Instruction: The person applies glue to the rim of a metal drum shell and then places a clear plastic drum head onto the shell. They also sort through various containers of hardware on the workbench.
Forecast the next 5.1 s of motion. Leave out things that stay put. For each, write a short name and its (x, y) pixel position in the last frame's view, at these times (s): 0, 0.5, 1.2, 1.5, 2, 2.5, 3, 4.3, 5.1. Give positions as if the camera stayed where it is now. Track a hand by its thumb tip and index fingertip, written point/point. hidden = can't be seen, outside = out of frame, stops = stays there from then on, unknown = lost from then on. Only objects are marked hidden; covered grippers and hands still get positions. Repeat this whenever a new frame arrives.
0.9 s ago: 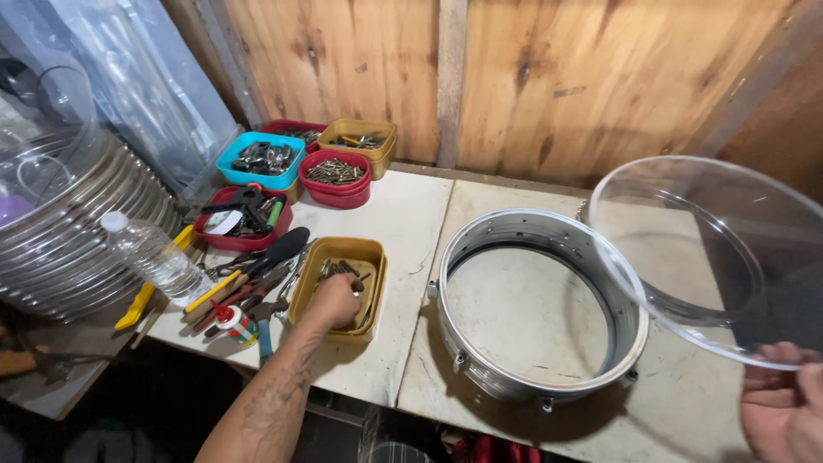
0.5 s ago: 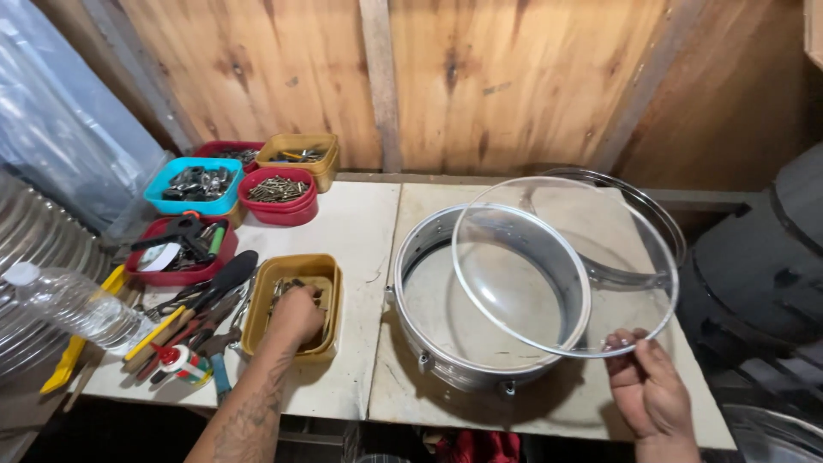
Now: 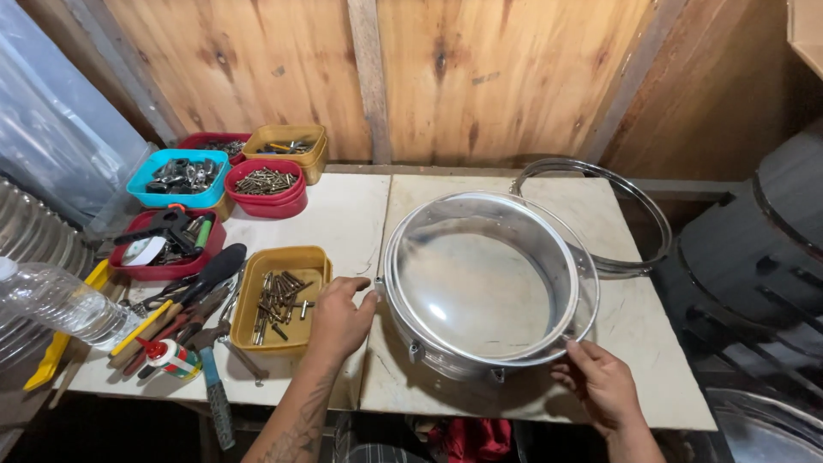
left hand: (375, 291)/(367, 281) (383, 290)/(380, 288) (386, 299)/(380, 292) (386, 299)/(378, 287) (380, 292)/(377, 277) (383, 264)/(380, 253) (388, 267)/(382, 258) (404, 337)/(375, 266) (378, 279)/(357, 259)
right hand: (568, 345)/(561, 349) (538, 350)/(556, 376) (595, 296)/(595, 297) (581, 298)/(591, 286) (573, 292)/(580, 279) (564, 248)/(574, 243) (568, 248)/(571, 244) (568, 324)/(586, 279) (581, 298)/(587, 284)

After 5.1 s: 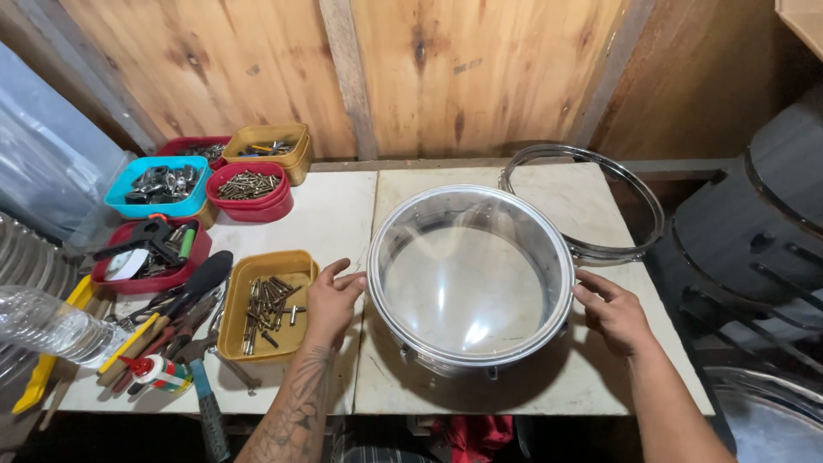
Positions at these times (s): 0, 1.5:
clear plastic drum head: (471, 271) (498, 252)
right hand: (573, 289)/(579, 274) (626, 240)/(607, 240)

